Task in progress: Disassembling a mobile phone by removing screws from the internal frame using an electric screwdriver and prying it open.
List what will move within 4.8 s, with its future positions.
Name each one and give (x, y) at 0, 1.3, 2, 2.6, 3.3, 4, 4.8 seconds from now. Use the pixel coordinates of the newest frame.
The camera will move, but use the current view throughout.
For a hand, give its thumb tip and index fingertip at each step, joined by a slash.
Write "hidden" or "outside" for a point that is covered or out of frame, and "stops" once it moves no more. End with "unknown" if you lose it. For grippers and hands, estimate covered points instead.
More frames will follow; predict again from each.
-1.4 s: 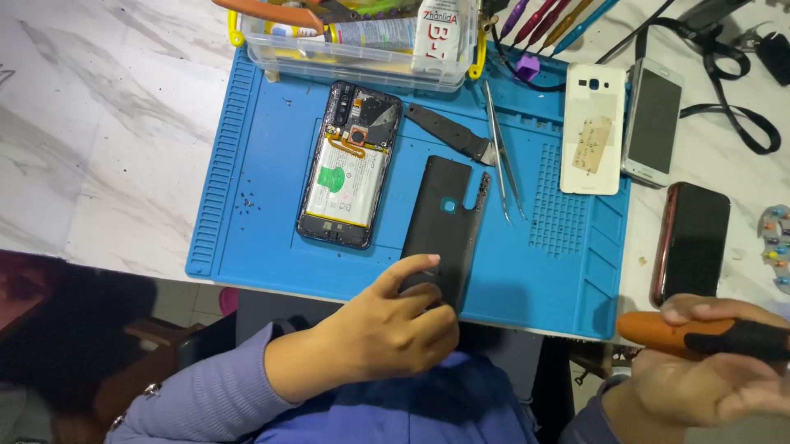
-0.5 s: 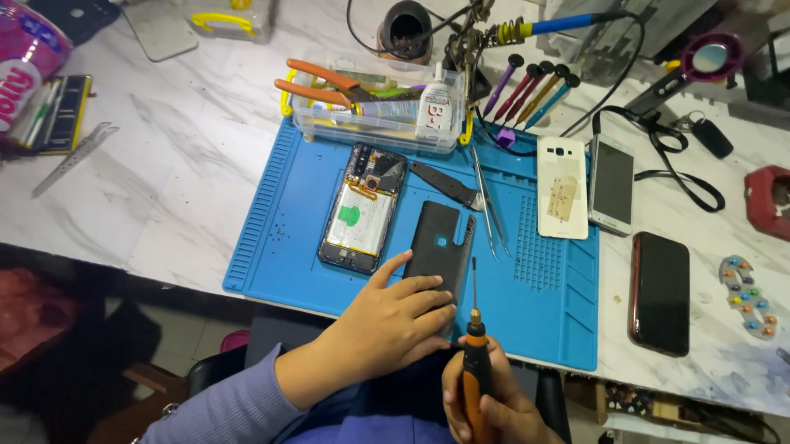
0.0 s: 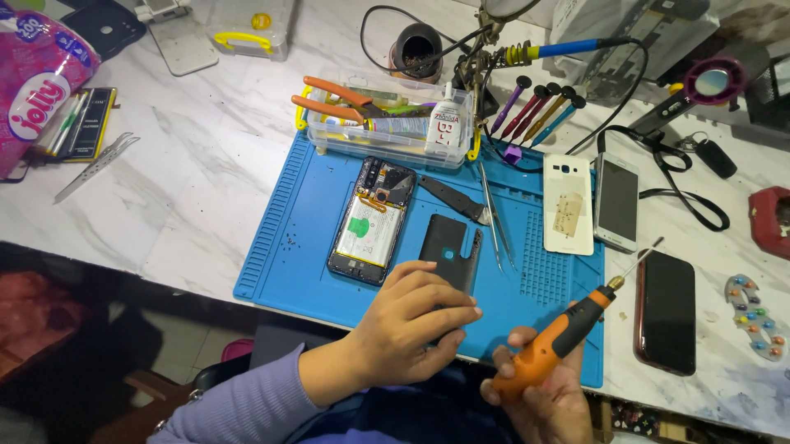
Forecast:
orange and black electric rotary tool: (555, 342) (551, 337) (557, 336) (492, 355) (457, 404) (451, 412) (436, 394)
left hand: (464, 325)/(475, 317) (473, 369)/(467, 371) (471, 363)/(468, 368) (454, 312)/(466, 285) (412, 362)/(422, 375) (410, 374)/(413, 390) (398, 332)/(398, 340)
right hand: (531, 382)/(576, 304) (523, 386)/(548, 308) (523, 380)/(555, 311) (481, 390)/(491, 335) (456, 421)/(461, 382) (454, 436)/(441, 403) (451, 417)/(422, 378)

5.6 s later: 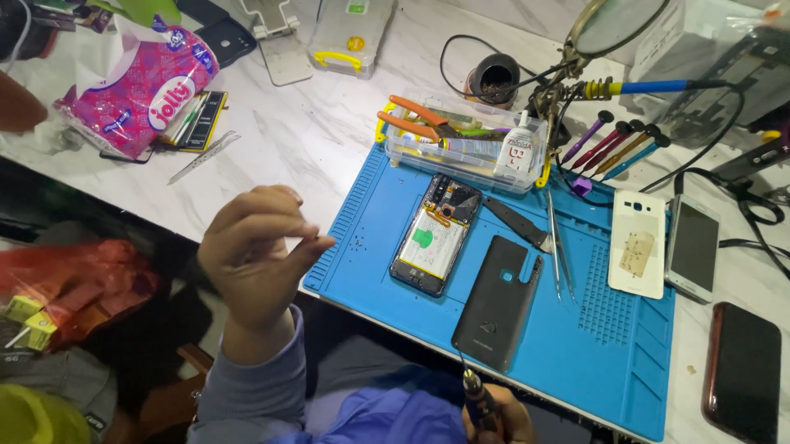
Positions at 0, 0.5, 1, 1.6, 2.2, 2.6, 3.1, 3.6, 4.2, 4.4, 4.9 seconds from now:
orange and black electric rotary tool: (481, 407) (482, 405) (487, 397) (479, 422) (481, 418) (490, 406) (481, 410) (537, 407) (570, 382) (629, 394) (738, 423)
left hand: (333, 240)/(308, 233) (417, 261)/(428, 261) (479, 325)/(489, 330) (469, 360)/(457, 373) (469, 342)/(458, 358) (492, 343)/(506, 351) (474, 339)/(475, 354) (303, 211)/(295, 243) (404, 246)/(417, 222) (491, 359)/(505, 334) (513, 361)/(513, 352)
right hand: (484, 419)/(467, 398) (480, 420)/(469, 397) (495, 425)/(477, 382) outside/(463, 409) (486, 443)/(466, 399) (499, 434)/(478, 391) (489, 438)/(467, 393) (534, 428)/(528, 382) (528, 408)/(532, 373) (615, 434)/(635, 415) outside

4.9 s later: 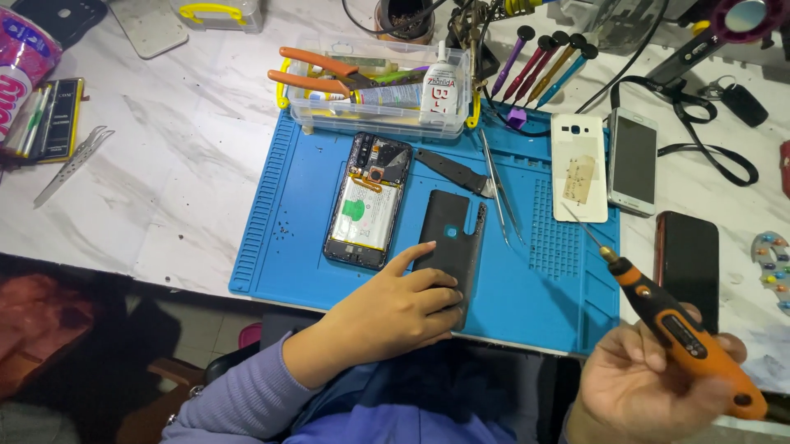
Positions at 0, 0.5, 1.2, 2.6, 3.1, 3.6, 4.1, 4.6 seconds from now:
orange and black electric rotary tool: (680, 334) (523, 348) (518, 356) (513, 358) (512, 354) (510, 352) (510, 348) (509, 345)
left hand: (459, 320)/(459, 310) (459, 330)/(466, 313) (473, 339)/(484, 285) (479, 329)/(482, 285) (481, 331)/(480, 286) (477, 330)/(480, 287) (472, 328)/(481, 287) (471, 328)/(478, 288)
right hand: (725, 384)/(723, 353) (505, 352)/(529, 345) (499, 341)/(520, 333) (494, 343)/(514, 333) (493, 342)/(516, 333) (492, 339)/(513, 331) (491, 337)/(512, 330) (490, 334)/(510, 325)

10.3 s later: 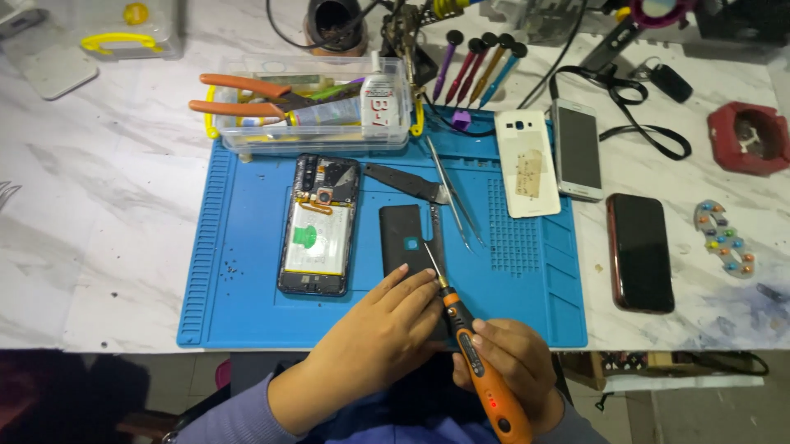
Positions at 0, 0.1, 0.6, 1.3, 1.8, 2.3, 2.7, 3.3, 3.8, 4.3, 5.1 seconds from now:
orange and black electric rotary tool: (478, 364) (479, 365) (477, 365) (478, 364) (477, 364) (476, 362) (474, 360) (487, 343) stops
right hand: (457, 357)/(474, 342) (455, 359)/(473, 342) (455, 359)/(475, 344) (456, 355)/(473, 341) (454, 354)/(473, 341) (456, 352)/(472, 340) (454, 351)/(471, 337) (463, 330)/(483, 320) stops

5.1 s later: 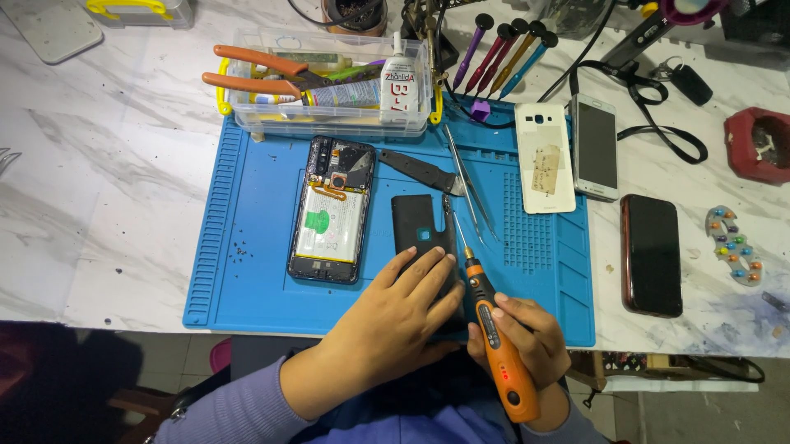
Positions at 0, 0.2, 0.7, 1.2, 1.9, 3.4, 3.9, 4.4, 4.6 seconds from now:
orange and black electric rotary tool: (496, 337) (491, 335) (490, 335) (491, 339) (487, 335) (503, 312) (531, 327) (592, 308) (600, 310)
black phone back cover: (425, 260) (425, 260) (425, 261) (425, 261) (424, 263) (419, 276) (404, 272) (408, 265) (422, 272)
left hand: (454, 344)/(458, 287) (456, 342)/(459, 285) (455, 343)/(460, 284) (454, 345)/(459, 286) (455, 345)/(460, 284) (440, 353)/(460, 324) (436, 364)/(423, 342) (416, 348)/(424, 324) (423, 335)/(430, 332)
right hand: (473, 323)/(494, 316) (470, 322)/(490, 312) (469, 323)/(488, 312) (468, 330)/(489, 318) (464, 323)/(485, 312) (486, 309)/(515, 295) (505, 319)/(529, 301) (550, 298)/(589, 284) (561, 299)/(601, 286)

